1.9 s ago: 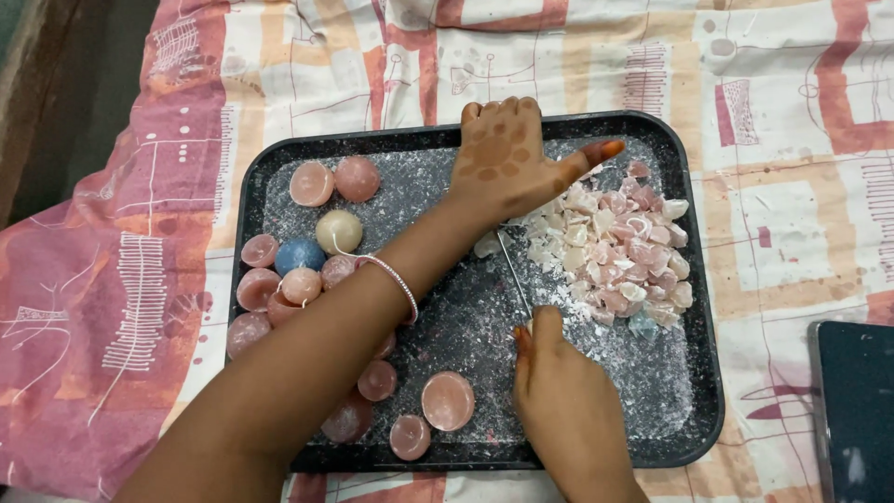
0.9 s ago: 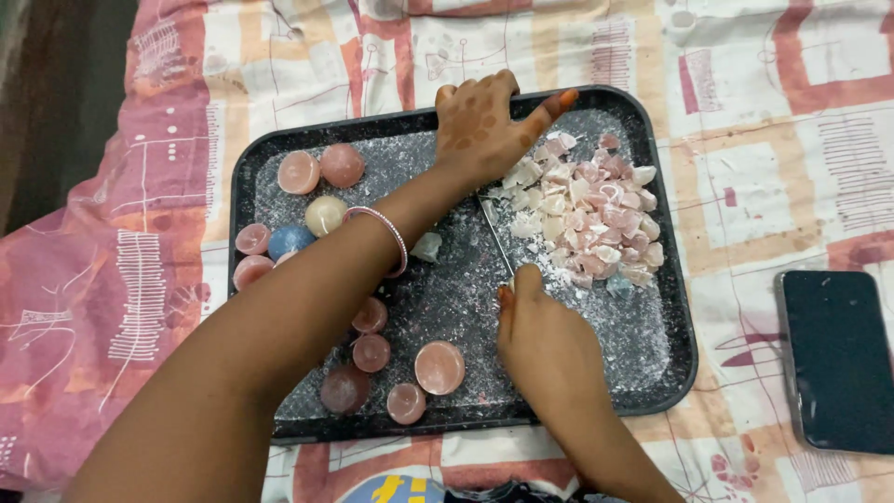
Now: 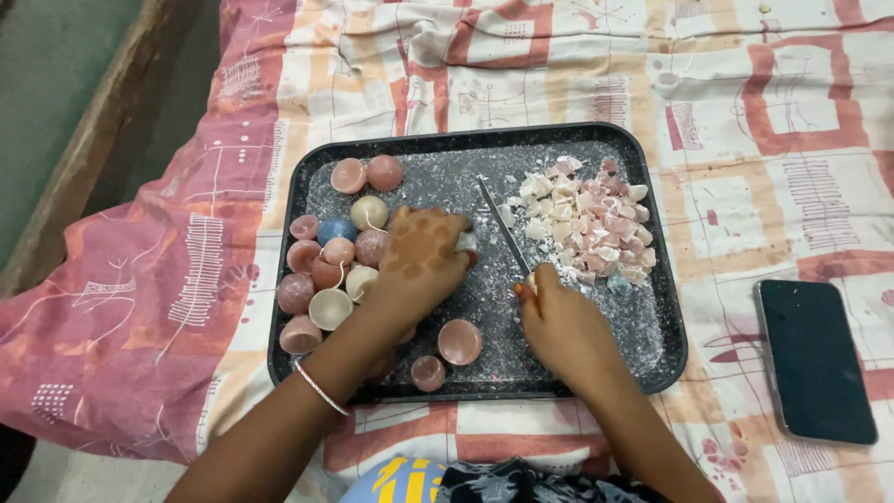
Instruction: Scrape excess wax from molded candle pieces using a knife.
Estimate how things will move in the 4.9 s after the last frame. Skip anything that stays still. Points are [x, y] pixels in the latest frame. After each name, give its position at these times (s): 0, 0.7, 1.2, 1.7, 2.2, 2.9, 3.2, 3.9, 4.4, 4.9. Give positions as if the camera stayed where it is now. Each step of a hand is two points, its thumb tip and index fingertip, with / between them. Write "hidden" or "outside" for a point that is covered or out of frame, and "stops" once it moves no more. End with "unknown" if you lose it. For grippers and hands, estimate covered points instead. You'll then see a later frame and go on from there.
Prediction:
knife with a pale handle: [520, 257] [520, 263] [518, 270] [514, 265] [523, 244] [517, 271] [518, 276] stops
small whitish wax chunk: [467, 242] [491, 227] [488, 223] [491, 231] [494, 230] [496, 240] stops
left hand: [473, 252]/[469, 232] [491, 247]/[480, 222] [485, 240]/[477, 215] [488, 249]/[473, 222] [492, 248]/[473, 221] [537, 148]/[485, 140] [557, 137]/[499, 149] [548, 128]/[513, 174] [569, 141]/[512, 164] [566, 161]/[511, 170]
right hand: [523, 288]/[542, 289] [519, 299]/[538, 295] [520, 302]/[539, 294] [516, 302]/[530, 292] [521, 282]/[538, 273] [520, 303]/[539, 308] stops

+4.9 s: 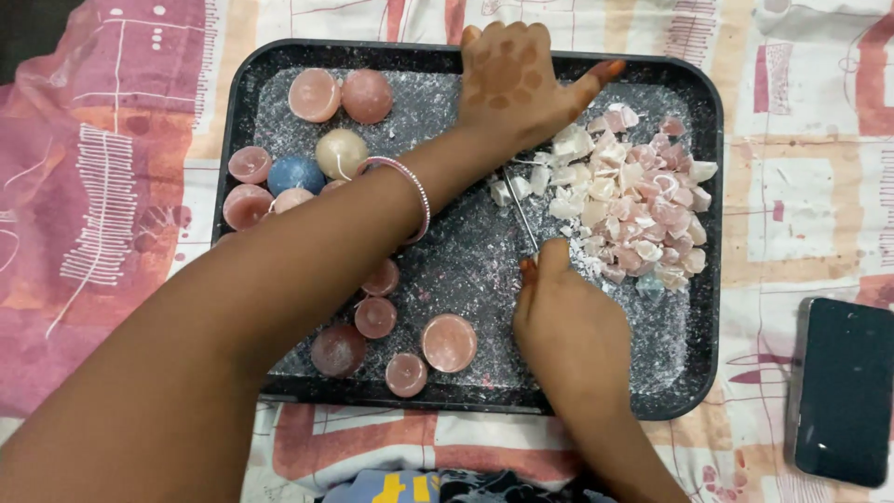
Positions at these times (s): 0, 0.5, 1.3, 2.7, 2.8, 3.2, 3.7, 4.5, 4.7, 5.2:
knife with a pale handle: [529, 235] [524, 231] [621, 200] [528, 209] [525, 206] [521, 210] [519, 212] [522, 223] [531, 224] [521, 216]
small whitish wax chunk: [507, 191] [507, 191] [527, 194] [506, 180] stops
left hand: [624, 73]/[537, 70] [578, 29]/[533, 45] [510, 207]/[537, 182] [508, 200]/[492, 178] [507, 200]/[493, 176] [497, 196]/[491, 177] [471, 129]/[480, 63] [574, 74]/[538, 21] [590, 49]/[543, 11] [575, 65]/[532, 19]
right hand: [529, 269]/[551, 278] [525, 270]/[547, 271] [593, 246]/[581, 254] [528, 256]/[551, 261] [527, 255]/[550, 261] [521, 251]/[545, 259] [517, 255]/[538, 260] [524, 259]/[545, 270] stops

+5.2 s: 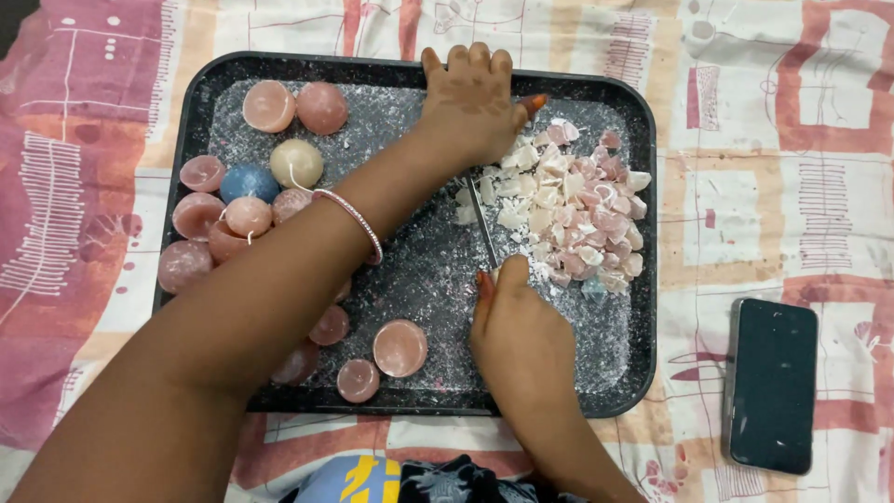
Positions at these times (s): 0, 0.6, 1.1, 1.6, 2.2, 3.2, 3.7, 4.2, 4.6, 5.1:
knife with a pale handle: [487, 243] [483, 246] [485, 236] [476, 230] [462, 263] [660, 162] [643, 171] [672, 164] [670, 159] [642, 163]
pink half-round wax candle piece: [268, 106] [268, 106] [268, 106] [268, 106] [268, 106] [268, 106] [268, 106] [268, 106] [288, 97] [435, 203]
left hand: [533, 107]/[495, 66] [522, 99]/[499, 54] [528, 65]/[514, 67] [524, 58]/[503, 58] outside [302, 90]/[290, 81] [204, 20]/outside [214, 24]/outside [306, 87]/[293, 49] [427, 223]/[437, 168]
right hand: [485, 281]/[508, 292] [481, 280]/[504, 291] [483, 269]/[506, 278] [477, 261]/[498, 270] [470, 303]/[500, 299] [650, 170]/[620, 209] [611, 213]/[613, 218] [635, 211]/[627, 214] [629, 212]/[624, 219] [603, 214]/[603, 212]

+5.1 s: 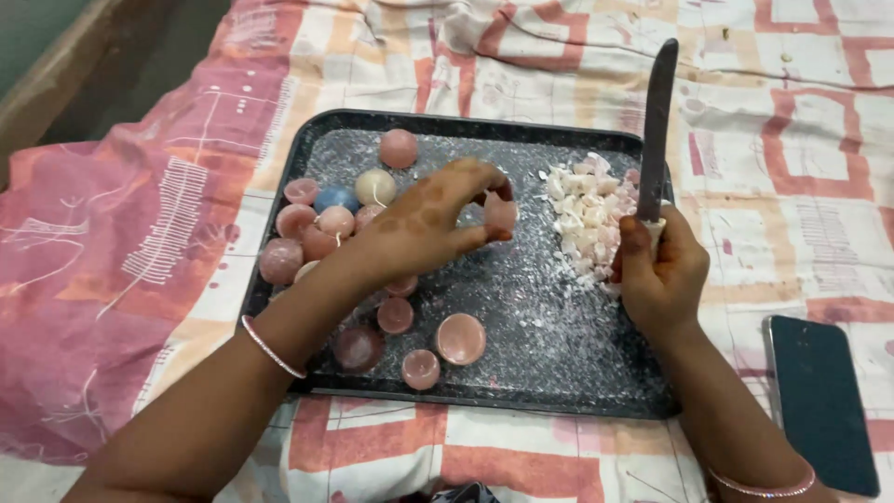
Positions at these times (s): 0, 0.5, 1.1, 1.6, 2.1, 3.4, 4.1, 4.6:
knife with a pale handle: [651, 186] [652, 174] [758, 155] [729, 159] [571, 225] [543, 259] stops
pink half-round wax candle piece: [499, 214] [527, 196] [537, 201] [521, 211] [499, 257] [507, 234] [509, 234] [510, 247]
left hand: [493, 226]/[502, 188] [474, 230]/[493, 187] [513, 235]/[520, 206] [518, 250]/[533, 212] [499, 277]/[494, 229] [482, 253]/[479, 229] [486, 249]/[479, 228] [572, 132]/[515, 103]
right hand: [627, 223]/[625, 229] [629, 211]/[641, 211] [708, 187]/[720, 190] [687, 192]/[693, 200] [578, 256]/[583, 271] [548, 290]/[568, 286] [543, 289]/[567, 287] [546, 294]/[569, 298]

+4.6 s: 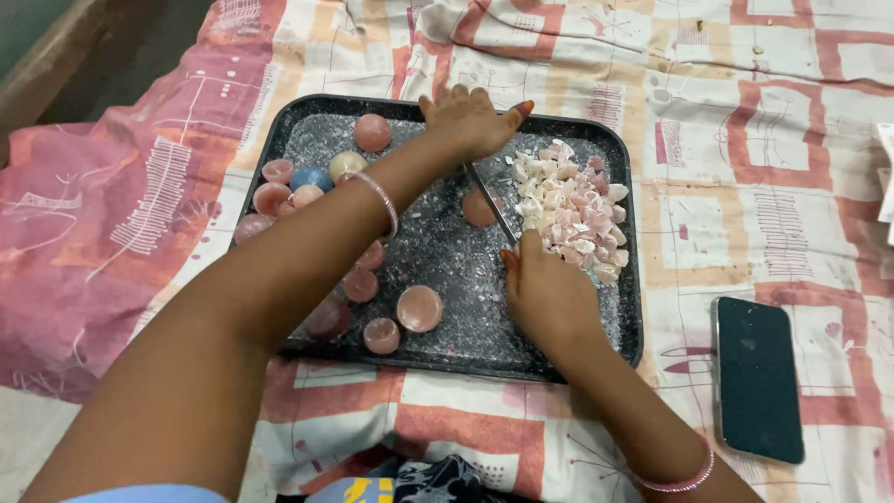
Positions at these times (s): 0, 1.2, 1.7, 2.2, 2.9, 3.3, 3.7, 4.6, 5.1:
knife with a pale handle: [501, 224] [508, 228] [501, 239] [501, 241] [491, 234] [485, 236] [483, 230] [483, 218] [513, 196]
pink half-round wax candle piece: [481, 208] [481, 208] [481, 208] [481, 208] [481, 208] [481, 208] [481, 208] [481, 208] [498, 184]
left hand: [539, 102]/[490, 75] [551, 136]/[484, 122] [550, 144]/[491, 138] [549, 136]/[491, 140] [532, 129]/[488, 133] [531, 124]/[487, 130] [523, 120]/[486, 129] [516, 104]/[483, 120] [504, 147]/[479, 111]
right hand: [508, 253]/[530, 258] [510, 253]/[532, 265] [501, 258]/[528, 272] [501, 259]/[528, 268] [490, 254]/[516, 264] [483, 256]/[509, 266] [478, 253]/[504, 262] [485, 241]/[508, 252] [505, 220]/[500, 240]

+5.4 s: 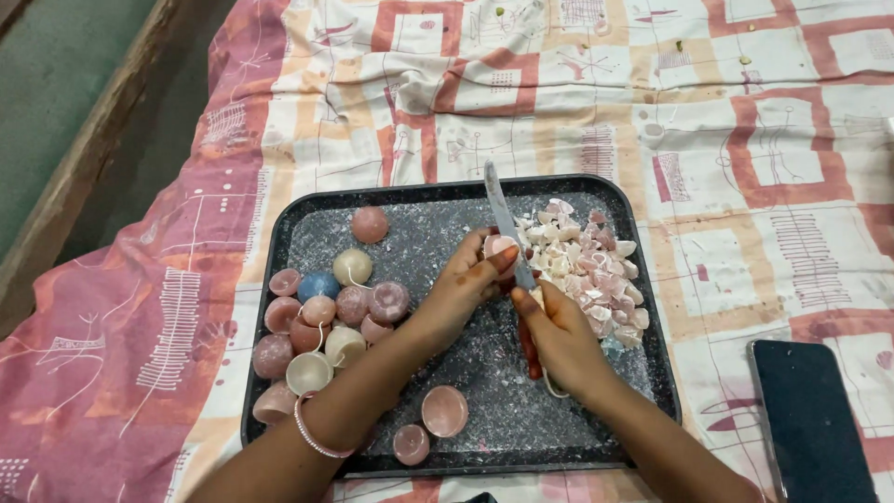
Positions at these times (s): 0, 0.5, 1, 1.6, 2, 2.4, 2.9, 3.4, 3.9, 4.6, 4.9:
knife with a pale handle: [520, 265] [517, 261] [538, 242] [618, 216] [622, 208] [573, 239] [547, 248] [537, 248] [537, 241] [539, 252] [535, 256]
pink half-round wax candle piece: [501, 253] [500, 252] [487, 247] [522, 297] [510, 275] [513, 256] [532, 255] [541, 265] [539, 253] [514, 284] [512, 292]
left hand: [508, 250]/[511, 236] [497, 244]/[511, 233] [493, 256]/[504, 230] [530, 315]/[520, 283] [544, 289]/[526, 274] [510, 248]/[521, 245] [517, 255]/[523, 240] [519, 266]/[535, 258] [518, 258]/[535, 259] [511, 251]/[520, 263] [513, 261]/[525, 267]
right hand: [521, 292]/[514, 310] [532, 276]/[524, 314] [541, 272]/[533, 295] [611, 248]/[590, 259] [623, 239]/[618, 217] [536, 271]/[584, 234] [524, 269]/[553, 275] [531, 276]/[538, 267] [535, 264]/[531, 260] [508, 300]/[564, 289] [507, 306]/[568, 290]

